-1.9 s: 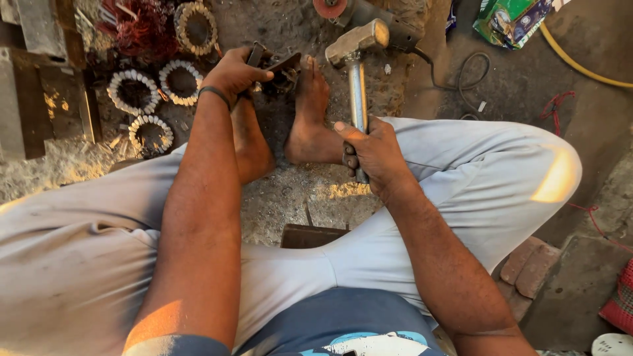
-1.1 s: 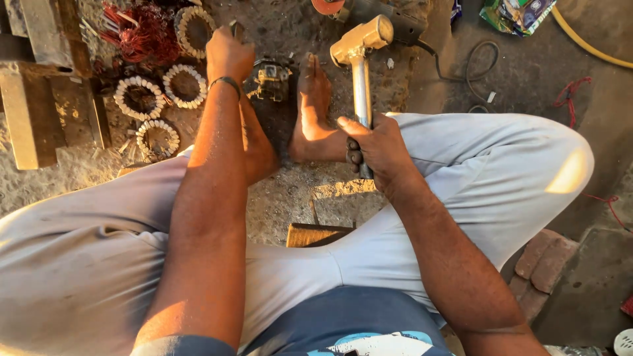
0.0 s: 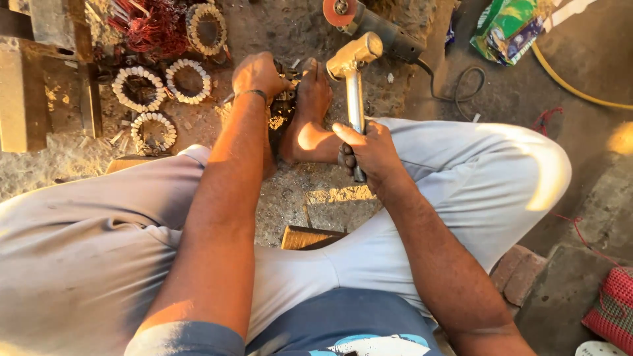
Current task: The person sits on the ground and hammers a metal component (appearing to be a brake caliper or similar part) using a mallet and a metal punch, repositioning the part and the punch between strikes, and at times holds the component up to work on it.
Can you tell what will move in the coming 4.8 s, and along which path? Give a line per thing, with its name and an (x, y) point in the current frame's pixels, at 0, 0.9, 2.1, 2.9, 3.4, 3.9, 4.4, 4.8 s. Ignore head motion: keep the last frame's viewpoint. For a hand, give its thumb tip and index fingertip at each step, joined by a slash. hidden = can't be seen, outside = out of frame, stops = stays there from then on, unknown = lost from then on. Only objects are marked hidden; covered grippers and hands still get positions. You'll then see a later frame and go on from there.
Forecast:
steel-handled hammer: (354, 97) (353, 98) (348, 91) (364, 89) (354, 91) (352, 96) (352, 75) (353, 80)
dark metal component with bracket: (285, 87) (285, 85) (285, 85) (282, 81) (281, 78) (284, 80) outside outside
metal punch: (237, 94) (263, 29) (282, 34) (301, 17) outside stops
left hand: (291, 88)/(269, 69) (277, 32)/(274, 33) (294, 19)/(294, 24) (315, 14)/(306, 15) (297, 81)/(258, 62) (291, 73)/(269, 64) outside outside
right hand: (335, 125)/(349, 143) (335, 125)/(348, 140) (330, 123)/(341, 135) (346, 112)/(356, 129) (337, 115)/(351, 131) (339, 117)/(352, 129) (337, 99)/(349, 108) (343, 104)/(348, 110)

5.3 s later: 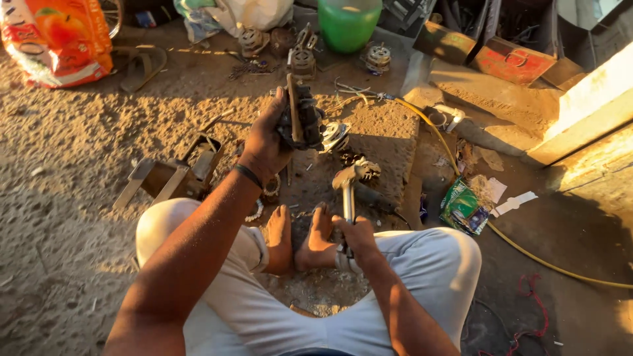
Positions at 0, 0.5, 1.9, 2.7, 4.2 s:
steel-handled hammer: (348, 203) (339, 201) (344, 239) (313, 241) (299, 217)
dark metal component with bracket: (300, 119) (290, 139) (297, 137) (309, 145) (323, 174)
left hand: (279, 90)/(303, 96) (284, 120)/(294, 125) (280, 128)/(304, 131) (312, 147)/(318, 141) (327, 167)/(344, 175)
right hand: (335, 218)/(340, 228) (337, 217)/(342, 228) (340, 247)/(344, 256) (327, 220)/(334, 214) (335, 200)/(353, 171)

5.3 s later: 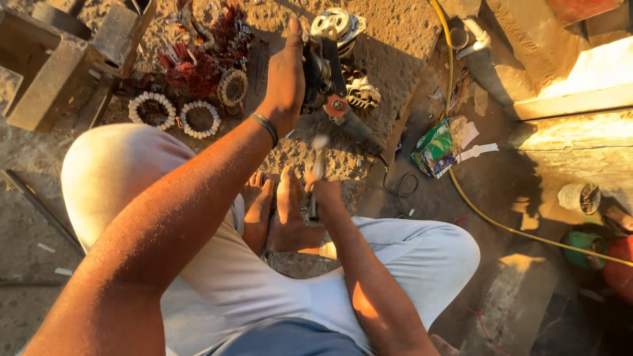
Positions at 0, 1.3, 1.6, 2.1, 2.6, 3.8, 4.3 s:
steel-handled hammer: (318, 173) (452, 205) (349, 151) (363, 160) (347, 148) (304, 211) (304, 211)
dark metal component with bracket: (320, 74) (322, 75) (326, 90) (323, 88) (317, 92) (326, 133) (293, 159)
left hand: (293, 29)/(297, 72) (285, 27)/(295, 72) (299, 41)/(316, 76) (295, 44)/(308, 85) (298, 56)/(302, 86) (323, 100)/(294, 112) (280, 72)/(264, 69)
right hand: (309, 175)/(310, 180) (373, 201)/(374, 207) (339, 165)/(339, 167) (338, 172)/(341, 179) (324, 168)/(326, 177) (324, 143)/(326, 145) (287, 171)/(299, 163)

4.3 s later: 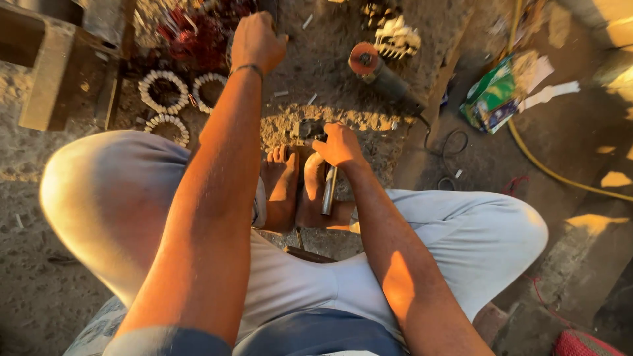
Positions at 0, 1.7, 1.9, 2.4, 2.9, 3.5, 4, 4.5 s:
steel-handled hammer: (330, 183) (330, 183) (330, 183) (330, 183) (330, 183) (334, 184) (417, 148) (463, 180)
dark metal component with bracket: (315, 132) (314, 149) (311, 152) (307, 148) (309, 150) (310, 158) stops
metal punch: (274, 25) hidden (342, 85) (329, 101) (318, 119) (317, 124) (319, 127) (322, 127)
right hand: (311, 142)/(325, 131) (302, 142)/(317, 124) (306, 151)/(313, 127) (304, 147)/(315, 126) (304, 141)/(321, 142) (346, 129)/(332, 146) (390, 137)/(381, 143) (426, 178)/(404, 177)

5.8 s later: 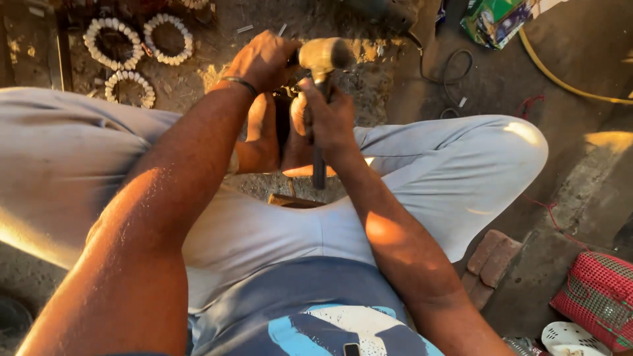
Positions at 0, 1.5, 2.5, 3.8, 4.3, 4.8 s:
steel-handled hammer: (321, 99) (322, 111) (364, 88) (399, 80) (525, 93) (437, 58)
metal punch: (293, 59) hidden (294, 39) (300, 64) (299, 62) (283, 36)
left hand: (301, 62)/(301, 46) (299, 66)/(304, 53) (292, 47)/(292, 37) (299, 70)/(305, 62) (299, 71)/(302, 61) (287, 46)/(290, 38)
right hand: (308, 83)/(308, 94) (307, 107)/(309, 107) (338, 82)/(346, 93) (361, 85)/(358, 92) (538, 76)/(511, 60) (388, 66)/(393, 82)

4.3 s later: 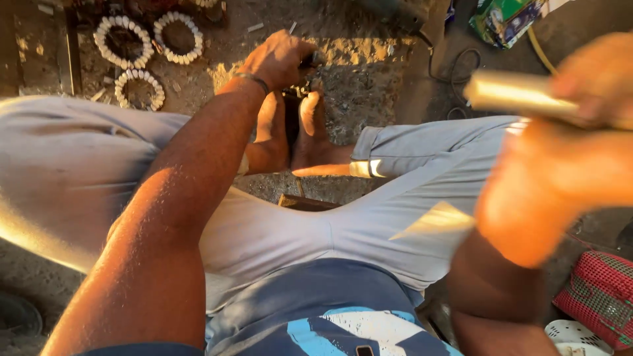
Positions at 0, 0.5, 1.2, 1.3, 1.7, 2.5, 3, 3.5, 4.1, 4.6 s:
steel-handled hammer: (554, 101) (455, 62) (377, 69) (369, 71) (368, 72) (538, 52) (349, 102) (396, 74) (413, 62) (354, 93)
metal punch: (309, 61) (294, 35) (296, 43) (293, 41) (299, 47) (314, 60) (291, 69) (312, 41) (316, 54) (316, 52)
left hand: (308, 70)/(311, 60) (298, 45)/(301, 38) (304, 60)/(303, 42) (302, 60)/(299, 43) (302, 61)/(301, 41) (312, 68)/(314, 58) (294, 58)/(295, 62) (317, 50)/(313, 38) (317, 61)/(315, 52) (320, 56)/(318, 50)
right hand: (572, 85)/(543, 69) (405, 68)/(409, 85) (351, 77)/(357, 87) (344, 80)/(350, 91) (343, 79)/(348, 89) (484, 72)/(481, 85) (331, 101)/(340, 111) (374, 70)/(378, 79) (387, 75)/(392, 87) (339, 94)/(343, 102)

